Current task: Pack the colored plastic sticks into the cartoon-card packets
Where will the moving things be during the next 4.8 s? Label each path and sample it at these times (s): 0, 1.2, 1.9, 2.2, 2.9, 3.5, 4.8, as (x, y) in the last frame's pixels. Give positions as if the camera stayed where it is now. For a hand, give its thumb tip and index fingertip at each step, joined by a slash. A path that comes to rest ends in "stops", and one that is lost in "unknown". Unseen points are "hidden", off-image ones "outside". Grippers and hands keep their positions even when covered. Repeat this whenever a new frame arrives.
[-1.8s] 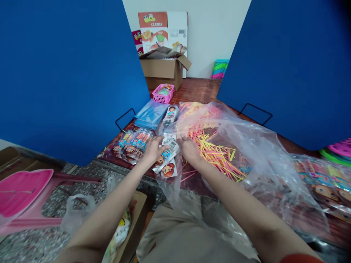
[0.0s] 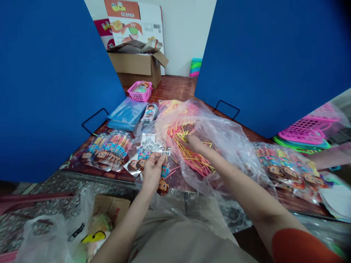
cartoon-card packet: (163, 172) (163, 173) (168, 173) (170, 174) (174, 175) (178, 178) (183, 175)
bunch of mostly yellow sticks: hidden (190, 134) (193, 133) (198, 133) (200, 138) (207, 136) (196, 146)
left hand: (167, 155)/(164, 160) (165, 155)/(164, 159) (171, 157)/(171, 159) (173, 157)/(172, 160) (178, 159)/(178, 161) (184, 161)/(183, 163) (187, 160)/(186, 159)
right hand: (184, 142)/(185, 143) (188, 136)/(190, 140) (191, 134)/(191, 136) (194, 132)/(193, 131) (197, 132)/(195, 137) (204, 132)/(200, 136) (192, 147)/(186, 146)

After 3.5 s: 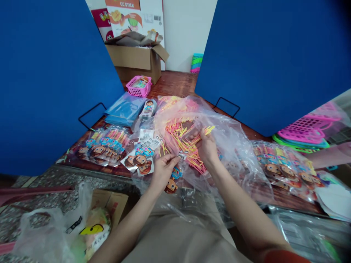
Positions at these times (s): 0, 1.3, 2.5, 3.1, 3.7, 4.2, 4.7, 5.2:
cartoon-card packet: (174, 174) (179, 171) (180, 171) (183, 165) (161, 161) (119, 150) (89, 143) (89, 143)
cartoon-card packet: hidden hidden hidden hidden (140, 153) (140, 153) (140, 153) (147, 149)
bunch of mostly yellow sticks: (205, 133) (193, 142) (183, 162) (184, 159) (164, 153) hidden hidden hidden
left hand: (181, 157)/(180, 160) (184, 157)/(183, 156) (185, 155)/(184, 154) (189, 162)/(187, 160) (166, 158)/(163, 159) unknown
right hand: (202, 129)/(198, 133) (188, 143)/(183, 143) (186, 156)/(187, 156) (185, 156)/(187, 136) (176, 151)/(178, 137) (184, 142)/(182, 140) (176, 142)/(179, 140) (182, 138)/(183, 139)

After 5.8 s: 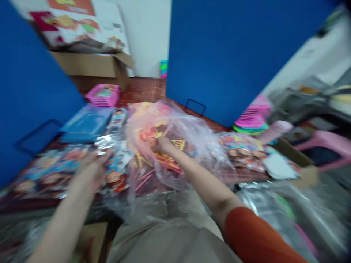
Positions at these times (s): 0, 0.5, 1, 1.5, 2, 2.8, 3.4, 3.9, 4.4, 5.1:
cartoon-card packet: (114, 164) (136, 170) (158, 177) (158, 180) (158, 181) (161, 177) (155, 178) (130, 177) (143, 176) (141, 180)
bunch of pink and orange sticks: hidden hidden (180, 134) (173, 135) (182, 134) (165, 151) (158, 168) (133, 168) (145, 167) (143, 170)
right hand: (155, 146)/(157, 146) (156, 141)/(161, 141) (171, 134)/(170, 138) (172, 137)/(173, 141) (181, 132)/(177, 135) (169, 141)/(160, 146) (164, 151)/(160, 156) (159, 148)/(160, 148) (161, 143)/(162, 144) (159, 135)/(161, 137)

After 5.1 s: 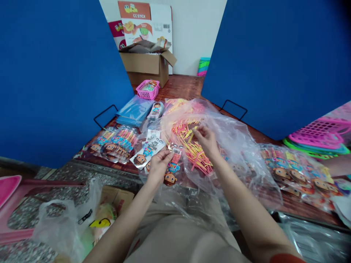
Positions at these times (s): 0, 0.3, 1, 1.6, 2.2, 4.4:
cartoon-card packet: (173, 167) (177, 169) (180, 170) (185, 171) (186, 169) (103, 141)
bunch of pink and orange sticks: (175, 160) (179, 161) (182, 162) (186, 163) (188, 161) hidden
small bunch of yellow sticks: (191, 136) (192, 136) (190, 143) (187, 159) (187, 158) hidden
left hand: (176, 153)/(174, 154) (180, 154)/(178, 155) (184, 155)/(183, 156) (188, 154)/(189, 156) (193, 163)/(190, 161) unknown
right hand: (193, 131)/(194, 133) (196, 132)/(198, 133) (192, 141)/(196, 139) (189, 154)/(189, 154) (189, 150)/(194, 154) (201, 147)/(201, 148)

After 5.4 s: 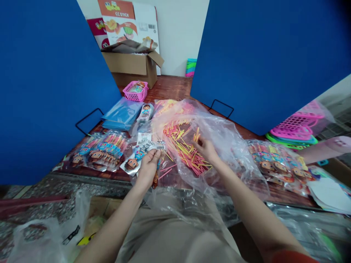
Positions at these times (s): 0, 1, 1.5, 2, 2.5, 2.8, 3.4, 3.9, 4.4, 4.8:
cartoon-card packet: (154, 164) (174, 174) (176, 172) (177, 172) (180, 170) (181, 170) (183, 170) (185, 170) (185, 170) (187, 167)
bunch of yellow and orange sticks: (196, 136) (196, 143) (201, 136) (197, 140) (194, 143) (188, 153) (186, 160) stops
left hand: (163, 151)/(160, 158) (178, 159)/(176, 163) (181, 160)/(180, 163) (181, 159)/(180, 161) (182, 158)/(182, 158) (183, 158)/(182, 157) (186, 159)/(184, 157) (186, 158)/(184, 156) (188, 159)/(185, 157) (189, 160)/(188, 159)
right hand: (192, 142)/(194, 146) (193, 140)/(195, 143) (199, 134)/(198, 136) (196, 139)/(191, 139) (190, 144)/(186, 144) (192, 141)/(186, 148) (191, 142)/(186, 138) (190, 150)/(188, 150) (191, 150)/(191, 157) (192, 149)/(194, 153)

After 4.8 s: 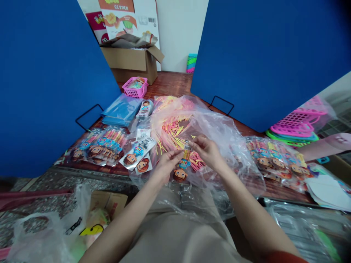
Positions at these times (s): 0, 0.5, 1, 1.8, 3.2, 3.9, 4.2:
cartoon-card packet: (183, 161) (183, 160) (180, 158) (79, 146) (83, 144) stops
cartoon-card packet: (138, 150) (138, 150) (138, 150) (138, 150) (138, 145) (154, 159) (162, 166)
bunch of yellow and orange sticks: (185, 155) (184, 154) (182, 151) (85, 140) hidden hidden hidden
left hand: (186, 155)/(185, 154) (189, 159)/(186, 159) (186, 159)/(183, 157) (92, 141)/(82, 139) (139, 135)/(136, 136) unknown
right hand: (189, 144)/(191, 149) (184, 151)/(186, 134) (180, 151)/(184, 136) (165, 155)/(165, 153) unknown

